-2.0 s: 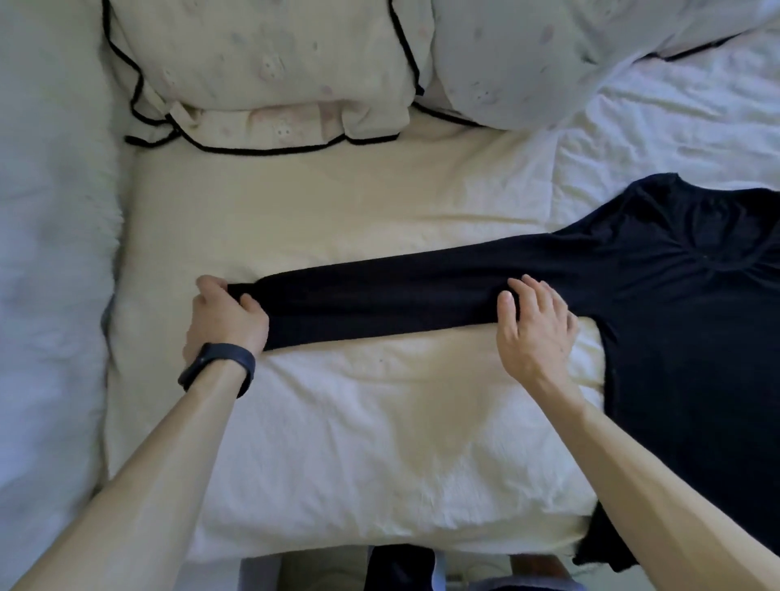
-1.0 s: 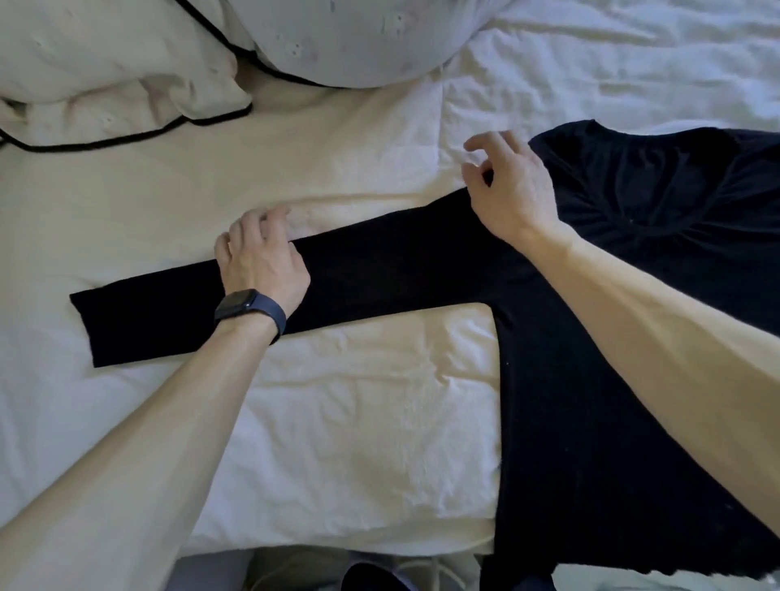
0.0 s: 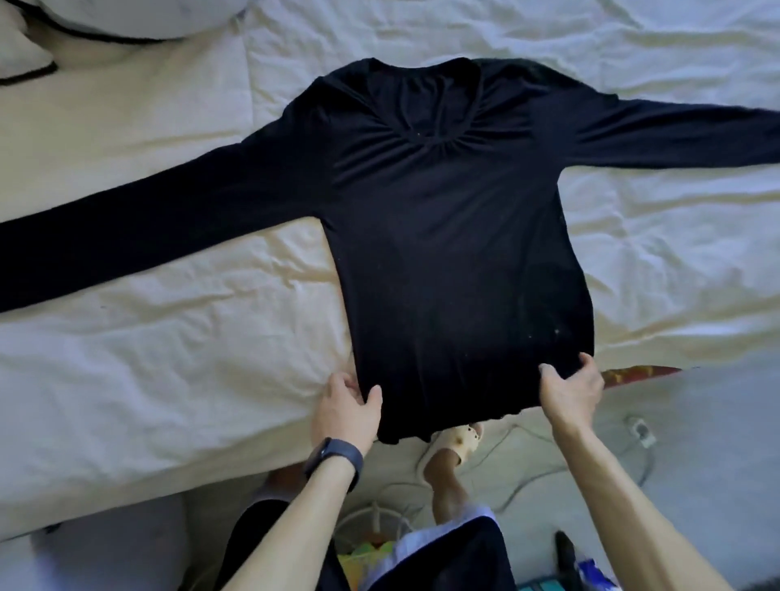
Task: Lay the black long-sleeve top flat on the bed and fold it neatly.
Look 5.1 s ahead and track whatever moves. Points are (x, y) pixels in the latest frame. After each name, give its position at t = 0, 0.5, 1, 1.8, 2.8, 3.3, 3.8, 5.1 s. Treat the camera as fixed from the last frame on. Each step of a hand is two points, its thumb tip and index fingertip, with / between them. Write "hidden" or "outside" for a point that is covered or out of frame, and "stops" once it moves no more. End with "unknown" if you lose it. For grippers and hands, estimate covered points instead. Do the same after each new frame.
black long-sleeve top: (448, 250) (468, 258) (472, 237) (531, 146) (456, 262) (480, 253) (458, 232) (445, 219)
left hand: (376, 386)/(357, 386) (376, 418)/(371, 433) (538, 301)/(524, 265) (640, 160)/(607, 144) (395, 413)/(386, 405) (501, 125)/(477, 106) (514, 68)/(512, 62) (514, 207)/(497, 176)
right hand: (543, 368)/(573, 359) (591, 382)/(592, 394) (636, 293)/(629, 282) outside (532, 342)/(525, 314) (558, 173)/(537, 188) (547, 156)/(535, 166) (514, 134)/(508, 111)

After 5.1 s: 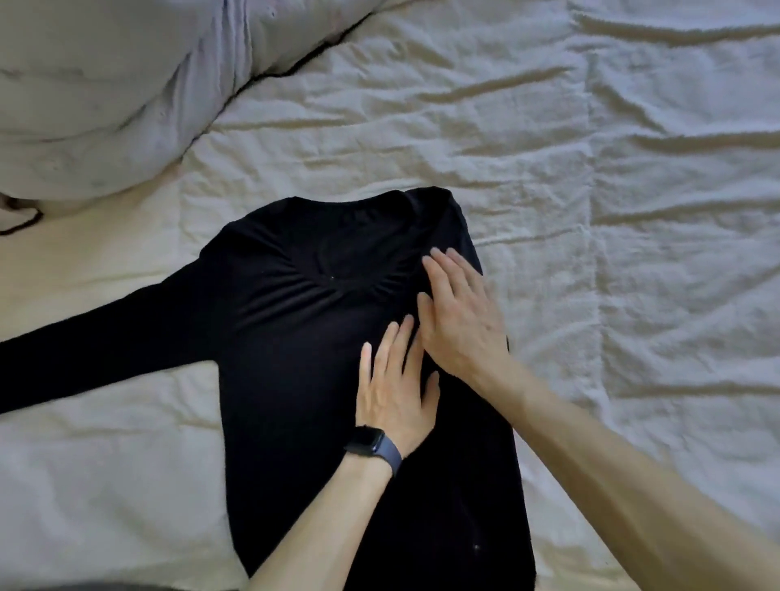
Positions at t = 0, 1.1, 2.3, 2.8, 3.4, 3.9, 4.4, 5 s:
black long-sleeve top: (347, 378) (340, 411) (200, 460) (377, 421) (358, 431) (311, 406) (278, 406) (348, 401)
left hand: (432, 374)/(417, 332) (274, 542)/(280, 487) (157, 523)/(170, 491) (318, 473)/(318, 415) (234, 366)/(226, 338) (214, 361)/(221, 345) (238, 353)/(228, 307) (362, 483)/(366, 429)
right hand: (426, 294)/(431, 260) (334, 414)/(338, 361) (226, 481)/(222, 471) (508, 560)/(519, 563) (298, 357)/(332, 322) (230, 239)/(246, 251) (251, 283)/(263, 262) (401, 466)/(430, 420)

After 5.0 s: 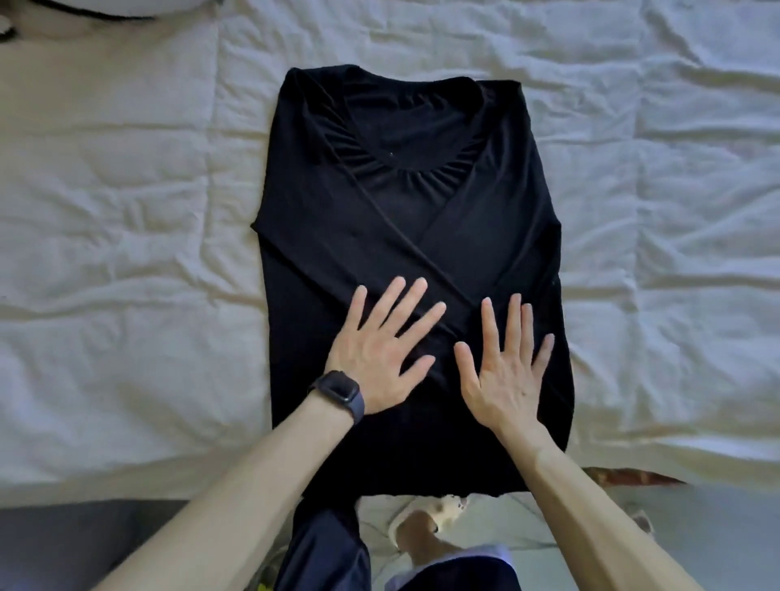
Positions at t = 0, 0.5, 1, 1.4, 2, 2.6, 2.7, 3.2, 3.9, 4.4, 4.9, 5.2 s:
black long-sleeve top: (412, 280) (432, 322) (427, 332) (443, 379) (423, 247) (419, 194) (417, 194) (418, 183) (413, 180) (419, 185) (431, 306) (440, 303)
left hand: (429, 356)/(436, 302) (336, 455)/(283, 440) (327, 514)/(319, 519) (274, 559)/(274, 549) (281, 225)/(279, 228) (260, 69)/(256, 83) (262, 63)/(257, 79) (408, 214)/(402, 168) (370, 261)/(351, 225) (279, 283)/(293, 295) (297, 401)/(296, 415) (409, 297)/(387, 245)
right hand: (461, 344)/(491, 301) (564, 451)/(589, 432) (525, 501)/(524, 492) (614, 534)/(609, 526) (549, 232)/(547, 245) (555, 76)/(549, 86) (550, 75)/(545, 88) (434, 183)/(443, 145) (521, 267)/(555, 246) (563, 271)/(562, 269) (572, 409)/(578, 416) (507, 305)/(528, 271)

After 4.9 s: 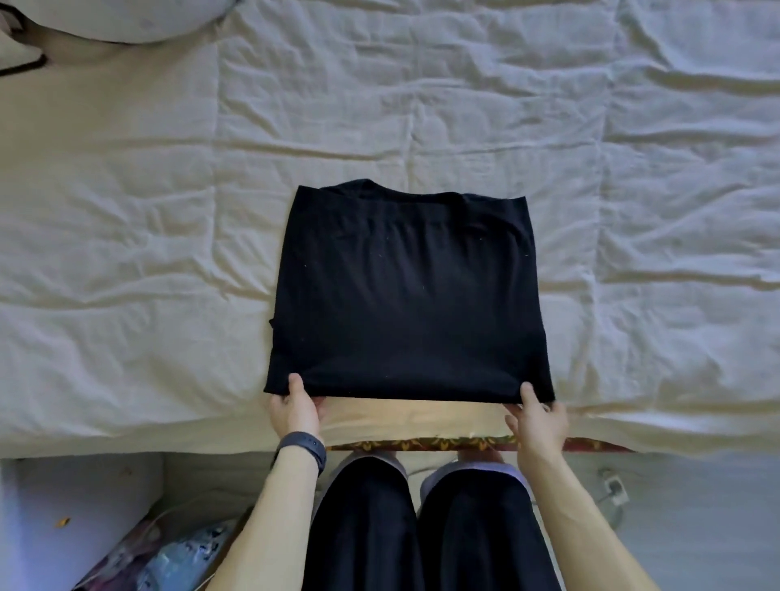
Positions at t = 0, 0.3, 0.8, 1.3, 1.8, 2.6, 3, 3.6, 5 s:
black long-sleeve top: (409, 296) (413, 296) (409, 293) (413, 288) (438, 301) (387, 295) (337, 297) (335, 301) (362, 442)
left hand: (296, 376)/(296, 387) (387, 291)/(367, 247) (388, 269)/(385, 230) (532, 386)/(533, 370) (476, 358)/(477, 359) (402, 368)/(412, 358) (265, 381)/(281, 382) (266, 387)/(275, 390) (302, 511)/(289, 479)
right hand: (526, 386)/(533, 391) (470, 298)/(491, 268) (531, 244)/(553, 215) (594, 346)/(607, 319) (553, 281)/(538, 293) (476, 231)/(491, 218) (316, 242)/(331, 199) (285, 281)/(278, 267) (423, 514)/(430, 494)

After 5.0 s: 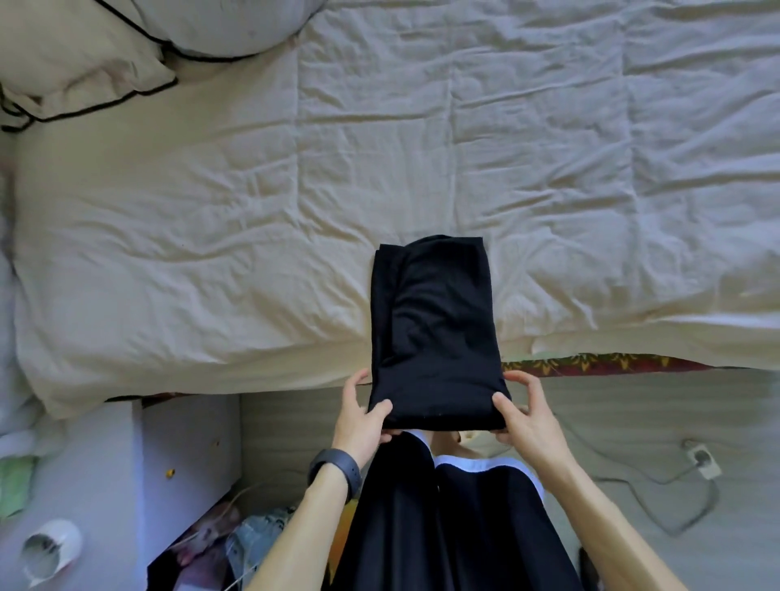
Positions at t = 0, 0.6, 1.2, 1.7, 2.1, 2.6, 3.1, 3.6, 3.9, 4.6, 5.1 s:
black long-sleeve top: (435, 335) (429, 272) (429, 267) (463, 252) outside hidden hidden hidden hidden hidden hidden
left hand: (387, 399)/(374, 372) (384, 237)/(377, 261) (393, 255)/(380, 263) (418, 230)/(408, 220) outside unknown
right hand: (497, 392)/(502, 376) (474, 237)/(480, 256) (463, 237)/(465, 251) (512, 228)/(514, 222) outside unknown

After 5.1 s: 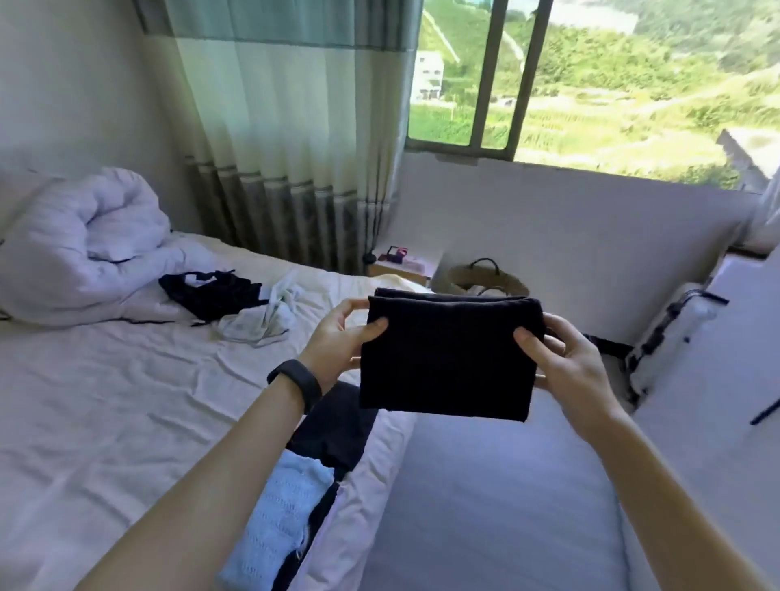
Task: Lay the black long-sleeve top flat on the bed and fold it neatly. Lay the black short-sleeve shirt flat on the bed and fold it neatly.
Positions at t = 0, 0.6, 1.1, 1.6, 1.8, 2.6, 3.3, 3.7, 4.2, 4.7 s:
black long-sleeve top: (448, 356) (374, 426) (350, 427) (338, 429) (342, 439) (347, 424) stops
left hand: (385, 320)/(379, 308) (328, 420)/(323, 417) (308, 432)/(302, 434) (325, 410)/(303, 407) (341, 416)/(317, 411) (198, 497)/(185, 487) unknown
right hand: (520, 332)/(519, 316) (392, 374)/(388, 369) (346, 375)/(345, 376) (337, 386)/(329, 373) (339, 404)/(325, 394) (268, 405)/(252, 403) outside outside outside outside

